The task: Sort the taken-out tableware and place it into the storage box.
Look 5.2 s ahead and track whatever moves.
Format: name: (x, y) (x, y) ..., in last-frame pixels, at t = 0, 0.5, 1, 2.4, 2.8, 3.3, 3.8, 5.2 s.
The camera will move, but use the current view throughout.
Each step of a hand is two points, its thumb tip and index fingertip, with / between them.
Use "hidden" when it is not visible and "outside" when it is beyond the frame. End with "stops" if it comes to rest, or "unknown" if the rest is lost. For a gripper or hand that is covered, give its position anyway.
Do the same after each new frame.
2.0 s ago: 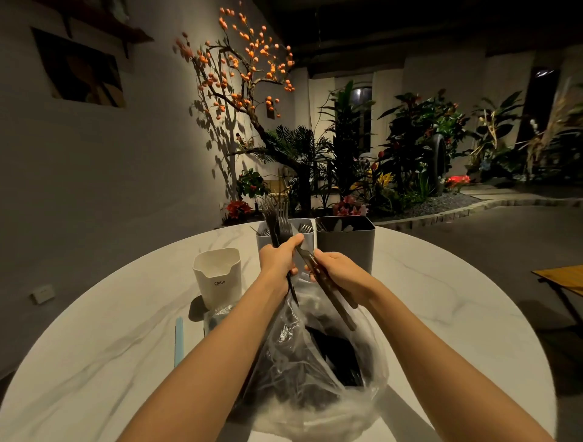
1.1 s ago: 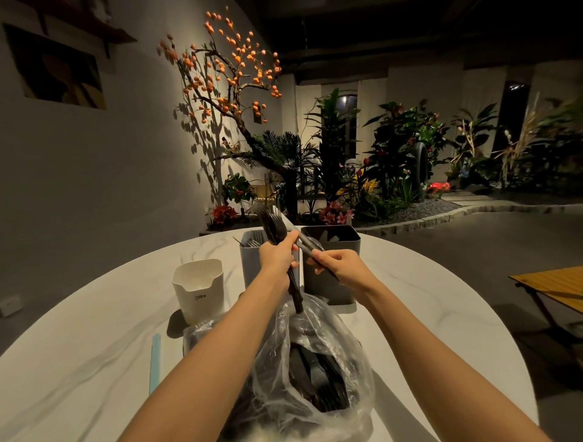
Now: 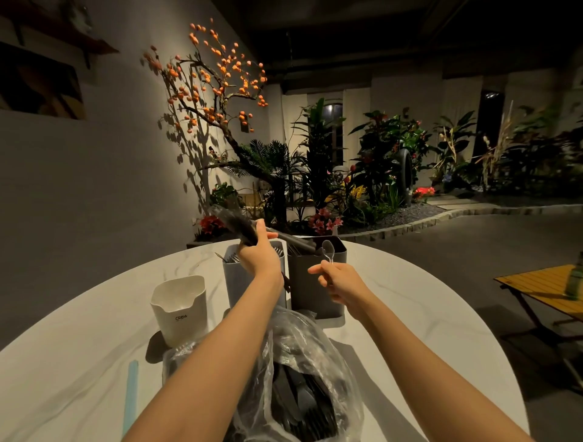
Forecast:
clear plastic bag of cutlery: (299, 383) (299, 383) (299, 383) (299, 383) (299, 383) (299, 383) (299, 383) (265, 388)
bunch of black plastic forks: (255, 242) (278, 241) (272, 249) (230, 230) (236, 233) (252, 252) (252, 252) hidden
small clear plastic spoon: (329, 253) (326, 261) (308, 252) (275, 255) (291, 258) (285, 265) (285, 262) (245, 260)
left hand: (258, 221)/(263, 235) (289, 239)/(294, 253) (279, 231)/(283, 249) (231, 220)/(242, 228) (247, 234)/(243, 247) (259, 236)/(239, 224) (242, 225)/(238, 228) (246, 246)/(246, 253)
right hand: (324, 261)/(308, 273) (322, 270)/(308, 282) (304, 257)/(286, 269) (263, 258)/(260, 276) (281, 259)/(274, 275) (274, 266)/(268, 279) (276, 264)/(268, 275) (238, 262)/(231, 274)

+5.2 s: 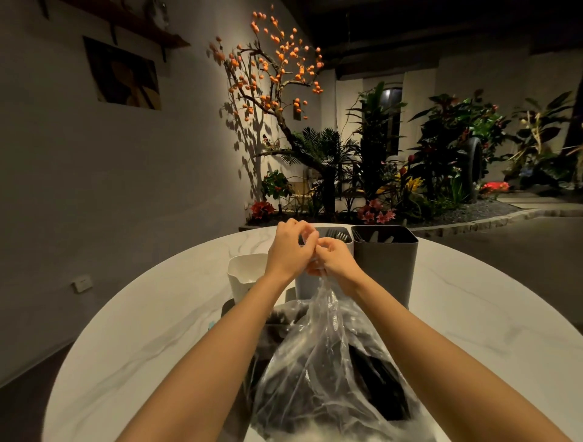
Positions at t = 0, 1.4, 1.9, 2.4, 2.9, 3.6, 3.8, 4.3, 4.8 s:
clear plastic bag of cutlery: (332, 365) (331, 385) (343, 387) (344, 390) (346, 371) (344, 378) (344, 378) (345, 381) (340, 375)
handful of black plastic cutlery: hidden hidden hidden hidden hidden hidden hidden (354, 340) (406, 373)
left hand: (315, 230)/(314, 236) (304, 247)/(302, 261) (323, 270)/(327, 281) (356, 350)/(358, 352) (340, 354)/(321, 363) (351, 383)/(330, 315) (351, 380)/(330, 318) (337, 360)/(337, 346) (332, 341)/(324, 318)
right hand: (308, 244)/(301, 255) (320, 249)/(310, 254) (352, 273)/(339, 285) (351, 324)/(346, 343) (378, 314)/(371, 322) (331, 346)/(364, 364) (329, 350)/(355, 370) (363, 345)/(365, 346) (390, 354)/(383, 369)

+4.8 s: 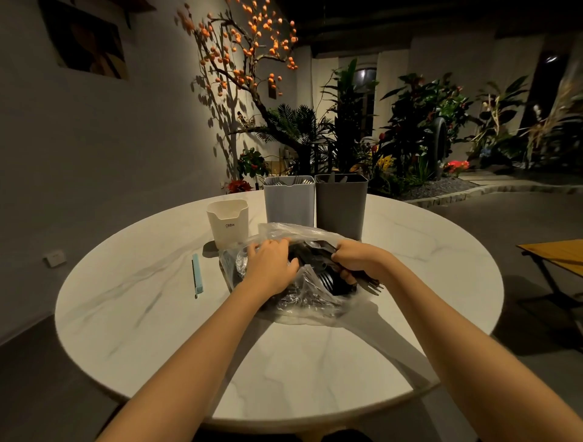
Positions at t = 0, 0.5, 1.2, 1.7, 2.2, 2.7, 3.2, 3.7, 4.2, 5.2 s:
clear plastic bag of cutlery: (302, 278) (302, 283) (307, 279) (309, 282) (303, 279) (303, 280) (305, 274) (307, 279) (307, 279) (310, 287)
handful of black plastic cutlery: (351, 270) (355, 278) (366, 275) (362, 272) (361, 271) (340, 250) (328, 224) (321, 220) (317, 230) (327, 237)
small clear plastic spoon: hidden hidden hidden hidden hidden hidden hidden hidden (294, 202) (305, 216)
left hand: (296, 253)/(290, 240) (312, 258)/(313, 258) (300, 234)/(299, 246) (300, 233)/(306, 234) (285, 229)/(290, 239) (275, 201)/(285, 197) (270, 192)/(284, 197) (285, 188)/(307, 215) (297, 211)/(299, 219) (277, 213)/(270, 209)
right hand: (340, 259)/(334, 267) (337, 264)/(333, 271) (344, 268)/(346, 277) (330, 268)/(336, 275) (329, 263)/(338, 277) (317, 240)/(313, 257) (306, 204)/(302, 219) (302, 200)/(304, 212) (301, 218)/(298, 232) (313, 231)/(316, 242)

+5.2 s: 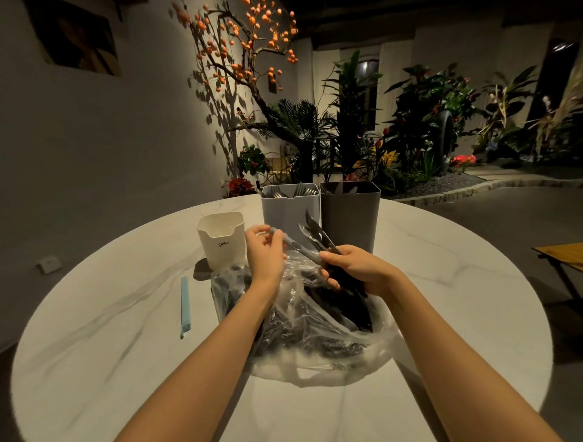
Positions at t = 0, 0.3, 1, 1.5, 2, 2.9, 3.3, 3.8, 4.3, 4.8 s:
clear plastic bag of cutlery: (317, 324) (316, 326) (319, 332) (316, 326) (316, 326) (320, 349) stops
handful of black plastic cutlery: (335, 261) (338, 261) (341, 256) (340, 260) (345, 256) (328, 250) (324, 250) (318, 252) stops
small clear plastic spoon: (310, 235) (315, 234) (320, 227) (319, 227) (331, 225) (320, 215) (317, 214) (309, 219) (314, 220) (318, 221)
left hand: (277, 231)/(269, 226) (304, 244)/(306, 230) (287, 235)/(297, 235) (303, 255)/(311, 236) (289, 239)/(285, 241) (297, 236)/(295, 233) (298, 237)/(295, 234) (298, 239)/(292, 235) (301, 240)/(311, 244) (304, 238)/(307, 258)
right hand: (318, 253)/(323, 266) (322, 251)/(323, 266) (326, 246)/(324, 258) (324, 244)/(321, 258) (333, 243)/(330, 256) (318, 237)/(305, 252) (315, 238)/(308, 254) (312, 241)/(305, 256) (311, 243)/(310, 262) (309, 245)/(310, 267)

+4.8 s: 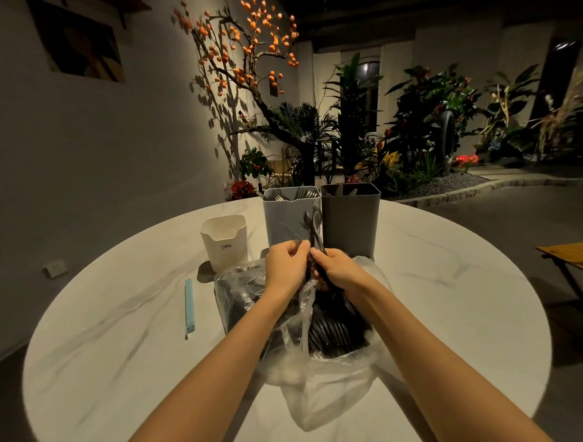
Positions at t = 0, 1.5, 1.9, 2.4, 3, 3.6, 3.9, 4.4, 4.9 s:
clear plastic bag of cutlery: (321, 346) (332, 314) (331, 310) (325, 317) (322, 315) (317, 312) stops
handful of black plastic cutlery: (319, 255) (357, 211) (336, 211) (313, 220) (296, 213) (270, 196) (251, 180) (256, 180) (267, 191)
small clear plastic spoon: (318, 223) (368, 180) (343, 182) (321, 187) (314, 188) (326, 191) (328, 194) (316, 199) (315, 203)
left hand: (305, 240)/(308, 260) (319, 180)/(325, 190) (338, 176)/(334, 194) (311, 188)/(303, 204) (293, 184)/(294, 197) (268, 174)/(270, 188) (243, 160)/(252, 171) (252, 159)/(257, 173) (286, 186)/(267, 190)
right hand: (310, 247)/(311, 268) (356, 205)/(350, 214) (334, 201)/(329, 213) (309, 206)/(294, 225) (304, 206)/(289, 222) (313, 206)/(299, 212) (315, 208)/(296, 219) (306, 212)/(288, 225) (306, 217)/(289, 230)

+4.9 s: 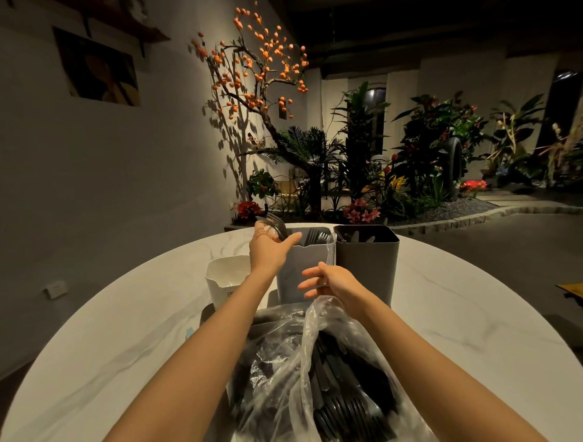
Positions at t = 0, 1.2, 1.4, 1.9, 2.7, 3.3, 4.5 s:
clear plastic bag of cutlery: (330, 375) (330, 375) (328, 376) (323, 383) (313, 391) (318, 390) (331, 404)
handful of black plastic cutlery: (277, 230) (297, 238) stops
small clear plastic spoon: (329, 250) (324, 249) (320, 253) (289, 266) (250, 268) hidden hidden
left hand: (298, 230)/(278, 232) (292, 233)/(290, 236) (283, 222)/(280, 226) (278, 233)/(291, 246) (240, 248)/(241, 248) (238, 257)/(234, 266) (310, 278)/(319, 312)
right hand: (320, 264)/(301, 278) (314, 264)/(297, 278) (313, 262)/(298, 279) (288, 273)/(290, 291) (258, 276)/(258, 291) (261, 282)/(255, 299) (331, 289)/(321, 303)

